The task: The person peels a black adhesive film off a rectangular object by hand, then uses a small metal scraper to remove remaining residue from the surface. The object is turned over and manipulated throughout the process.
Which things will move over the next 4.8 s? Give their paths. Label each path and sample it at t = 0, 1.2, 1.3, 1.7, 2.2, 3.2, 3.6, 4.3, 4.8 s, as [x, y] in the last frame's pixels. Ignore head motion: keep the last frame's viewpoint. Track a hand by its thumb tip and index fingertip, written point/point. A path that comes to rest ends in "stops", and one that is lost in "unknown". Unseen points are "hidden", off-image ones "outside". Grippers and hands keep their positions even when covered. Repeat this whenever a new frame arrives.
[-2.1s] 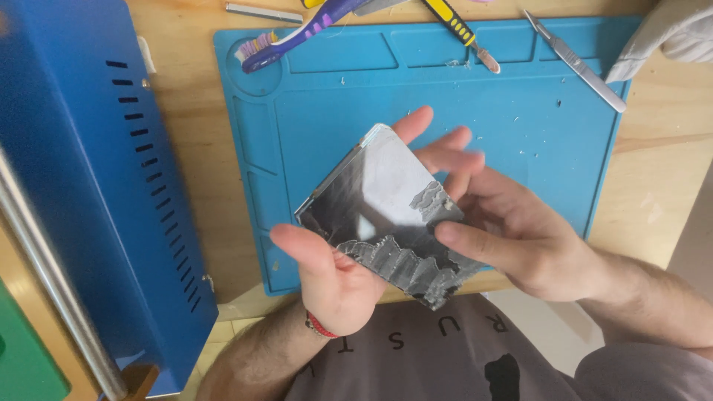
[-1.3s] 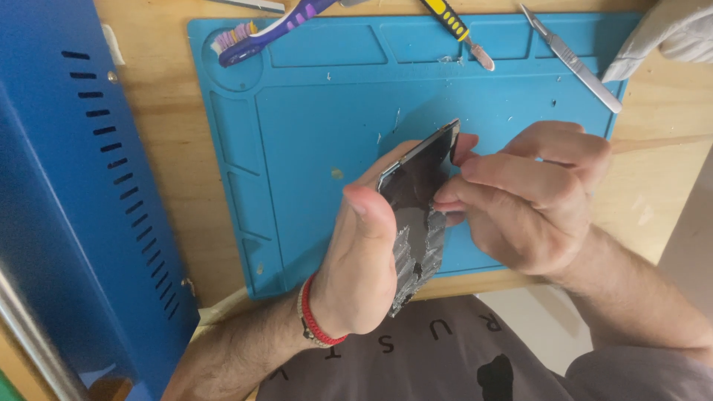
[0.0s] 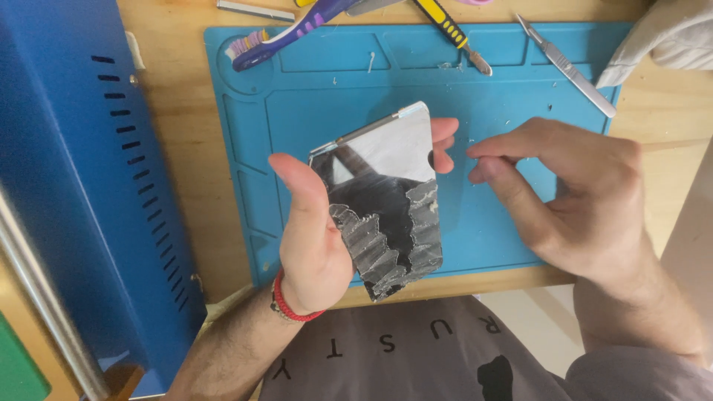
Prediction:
black phone screen panel with adhesive residue: [383, 200] [429, 235] [426, 234] [425, 239] [421, 241] [421, 238] [420, 239] [419, 244] [428, 240]
left hand: [333, 208]/[292, 166] [365, 238]/[362, 184] [360, 234]/[357, 180] [360, 244]/[376, 190] [355, 238]/[352, 185] [349, 233]/[358, 179] [346, 231]/[355, 176] [349, 226]/[356, 180] [375, 226]/[374, 185]
right hand: [487, 155]/[474, 156] [450, 231]/[493, 255] [448, 239]/[515, 244] [466, 233]/[471, 264] [465, 260]/[501, 269] [469, 246]/[490, 276] [469, 262]/[516, 259] [474, 265]/[466, 218] [442, 241]/[462, 257]

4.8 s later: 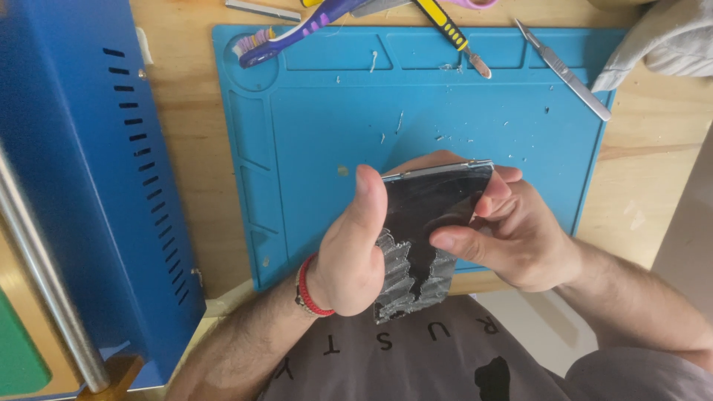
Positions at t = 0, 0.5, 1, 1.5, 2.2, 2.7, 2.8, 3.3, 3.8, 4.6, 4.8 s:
black phone screen panel with adhesive residue: [424, 236] [418, 236] [422, 237] [419, 234] [398, 215] [399, 216] [402, 216] [398, 220] [400, 220] [413, 216] [392, 219]
left hand: [372, 224]/[371, 183] [353, 237]/[356, 178] [359, 232]/[362, 180] [352, 228]/[354, 176] [331, 232]/[301, 196] [329, 229]/[298, 189] [341, 230]/[306, 194] [338, 239]/[299, 197] [338, 231]/[305, 188] [284, 164]/[462, 175] [312, 235]/[273, 200]
right hand: [438, 236]/[457, 252] [450, 235]/[472, 256] [442, 241]/[454, 257] [442, 243]/[470, 258] [465, 230]/[471, 226] [449, 232]/[475, 240] [452, 259]/[449, 232] [431, 246]/[463, 223] [448, 261]/[457, 231] [461, 219]/[486, 235] [453, 254]/[476, 241]

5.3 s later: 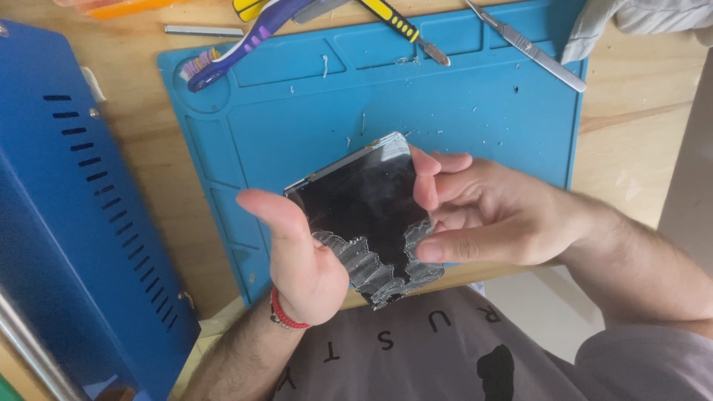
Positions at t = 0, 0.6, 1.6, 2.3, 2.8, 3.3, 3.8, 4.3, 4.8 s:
black phone screen panel with adhesive residue: [370, 223] [378, 225] [374, 224] [364, 216] [378, 227] [373, 230] [378, 229] [365, 182] [395, 196]
left hand: [297, 242]/[263, 200] [317, 240]/[282, 208] [254, 214]/[368, 154] [303, 236]/[257, 190] [325, 241]/[277, 195] [265, 207]/[438, 217] [314, 231]/[279, 180] [300, 197]/[248, 177] [341, 220]/[327, 182]
right hand: [426, 253]/[443, 241] [427, 235]/[456, 226] [412, 226]/[462, 235] [419, 228]/[427, 236] [409, 235]/[438, 244] [414, 231]/[448, 230] [430, 248]/[452, 244] [425, 217]/[408, 227] [417, 217]/[472, 227]

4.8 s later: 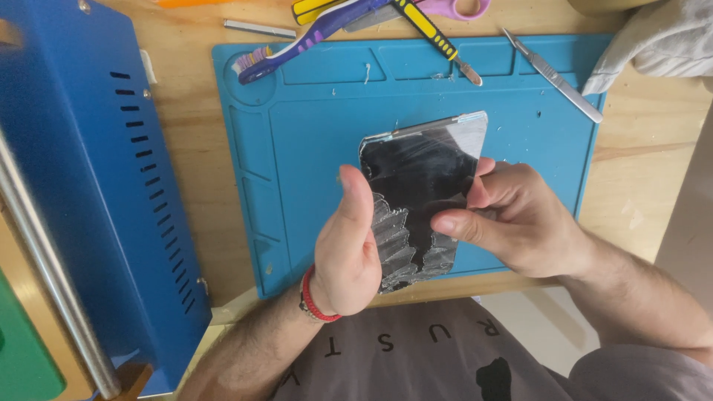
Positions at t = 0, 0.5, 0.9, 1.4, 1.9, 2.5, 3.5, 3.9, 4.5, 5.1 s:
black phone screen panel with adhesive residue: [419, 200] [417, 201] [421, 204] [425, 205] [414, 203] [365, 203] [349, 213] [354, 204] [388, 195] [374, 225]
left hand: [359, 220]/[354, 181] [356, 227]/[355, 179] [354, 220]/[357, 168] [368, 230]/[370, 184] [354, 224]/[355, 178] [304, 218]/[283, 179] [317, 240]/[282, 217] [303, 219]/[350, 177] [359, 225]/[320, 202] [240, 202]/[418, 152]
right hand: [442, 221]/[493, 235] [452, 239]/[501, 235] [448, 230]/[490, 245] [434, 220]/[485, 232] [442, 211]/[480, 236] [454, 249]/[435, 198] [424, 225]/[433, 223] [437, 236]/[414, 230] [453, 212]/[438, 229] [549, 152]/[486, 169]

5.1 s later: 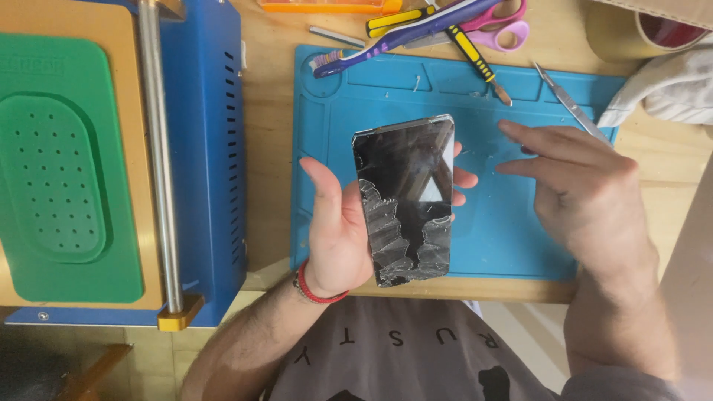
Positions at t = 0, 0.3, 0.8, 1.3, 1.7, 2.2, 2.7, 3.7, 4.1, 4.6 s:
black phone screen panel with adhesive residue: [407, 198] [444, 245] [480, 229] [476, 201] [506, 210] [451, 201] [406, 196] [403, 208] [408, 206] [415, 206]
left hand: [305, 161]/[448, 146] [358, 183]/[490, 205] [406, 232]/[447, 177] [380, 140]/[520, 141] [450, 220]/[445, 205] [448, 245]/[433, 206] [419, 240]/[385, 271] [418, 250]/[411, 253] [416, 258]/[410, 262] [411, 252]/[410, 253]
right hand: [556, 164]/[502, 172] [563, 152]/[524, 146] [460, 243]/[462, 233] [492, 219]/[499, 197] [532, 184]/[555, 145] [447, 246]/[444, 229] [460, 227]/[451, 242] [460, 236]/[455, 252] [473, 205]/[475, 198] [424, 256]/[446, 253]

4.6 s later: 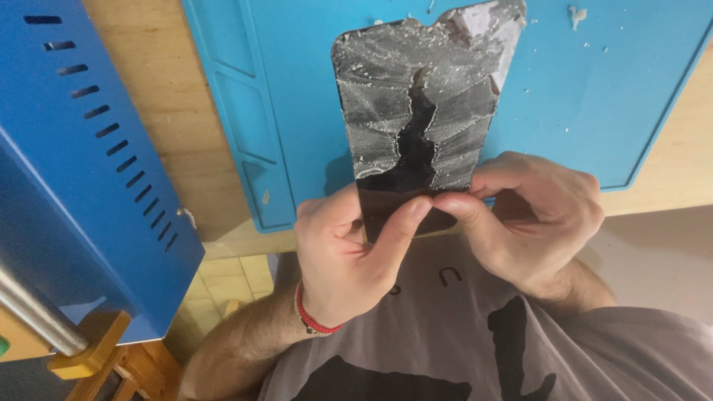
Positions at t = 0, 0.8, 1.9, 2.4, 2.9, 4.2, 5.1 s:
black phone screen panel with adhesive residue: [419, 127] [424, 129] [402, 118] [398, 143] [382, 154] [385, 138] [339, 140]
left hand: [418, 201]/[416, 199] [425, 202]/[406, 217] [416, 195]/[408, 192] [318, 189]/[372, 192] [335, 207]/[310, 169] [336, 182]/[319, 143] [288, 205]/[248, 169]
right hand: [437, 203]/[467, 191] [486, 163]/[482, 199] [482, 161]/[472, 169] [449, 196]/[458, 189] [457, 190]/[471, 213] [456, 174]/[451, 164] outside

